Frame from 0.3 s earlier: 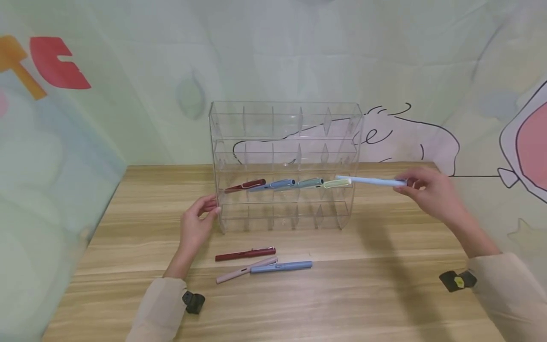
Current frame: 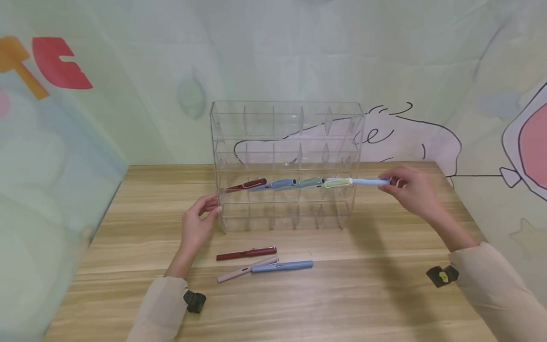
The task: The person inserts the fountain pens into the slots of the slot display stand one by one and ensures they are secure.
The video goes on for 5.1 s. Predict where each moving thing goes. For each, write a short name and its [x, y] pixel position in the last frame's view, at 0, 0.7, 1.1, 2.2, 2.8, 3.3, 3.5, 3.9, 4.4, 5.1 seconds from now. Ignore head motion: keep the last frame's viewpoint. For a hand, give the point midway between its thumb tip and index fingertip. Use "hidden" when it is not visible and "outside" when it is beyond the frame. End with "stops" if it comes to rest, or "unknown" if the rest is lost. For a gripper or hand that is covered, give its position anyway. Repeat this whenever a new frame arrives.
right hand: [368, 183] [356, 182] [353, 180] [361, 179] [365, 182] [339, 219] [325, 234] [294, 261] stops

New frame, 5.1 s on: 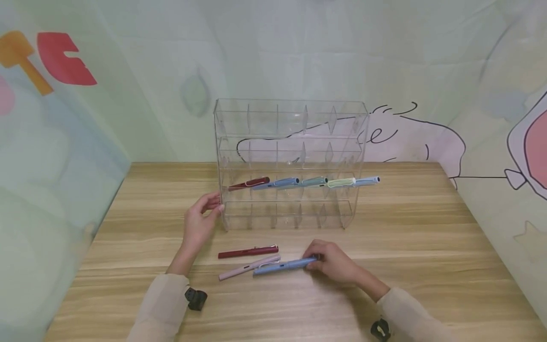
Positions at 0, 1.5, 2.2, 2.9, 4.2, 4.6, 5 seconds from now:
blue fountain pen: [286, 265] [261, 212] [250, 214] stops
right hand: [295, 262] [261, 211] [247, 209] [251, 211] [254, 212] [260, 216] [263, 241]

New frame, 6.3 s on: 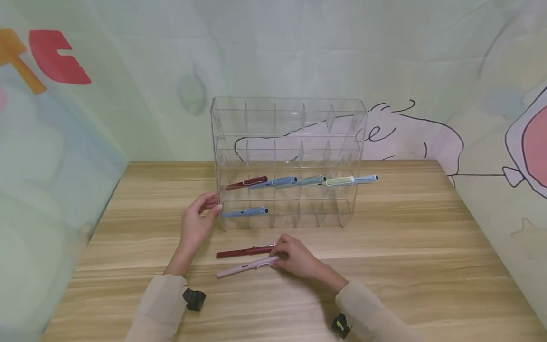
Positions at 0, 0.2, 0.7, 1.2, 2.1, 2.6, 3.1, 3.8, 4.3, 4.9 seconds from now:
pink fountain pen: [248, 267] [248, 267] [251, 266] [263, 251] [289, 210] [274, 210] stops
right hand: [261, 260] [261, 261] [263, 261] [277, 245] [297, 210] [280, 208] [276, 209] [280, 212] [280, 211] [276, 237]

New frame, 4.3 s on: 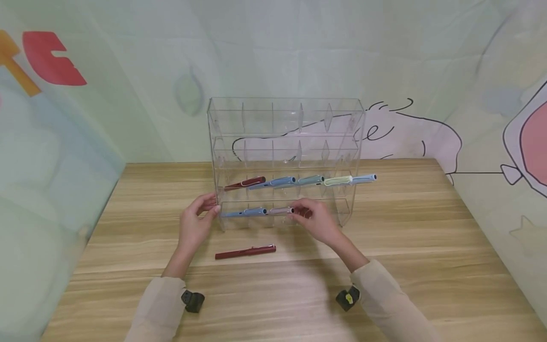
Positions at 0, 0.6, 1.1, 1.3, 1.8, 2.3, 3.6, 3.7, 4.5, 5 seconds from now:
dark red fountain pen: [245, 252] [245, 252] [245, 252] [246, 252] [246, 251] [247, 251] [286, 239] [293, 235] [311, 209] [300, 211]
right hand: [279, 211] [275, 238] [261, 247] [259, 248] [260, 250] [260, 252] [298, 233] [304, 230] [322, 207] [303, 209]

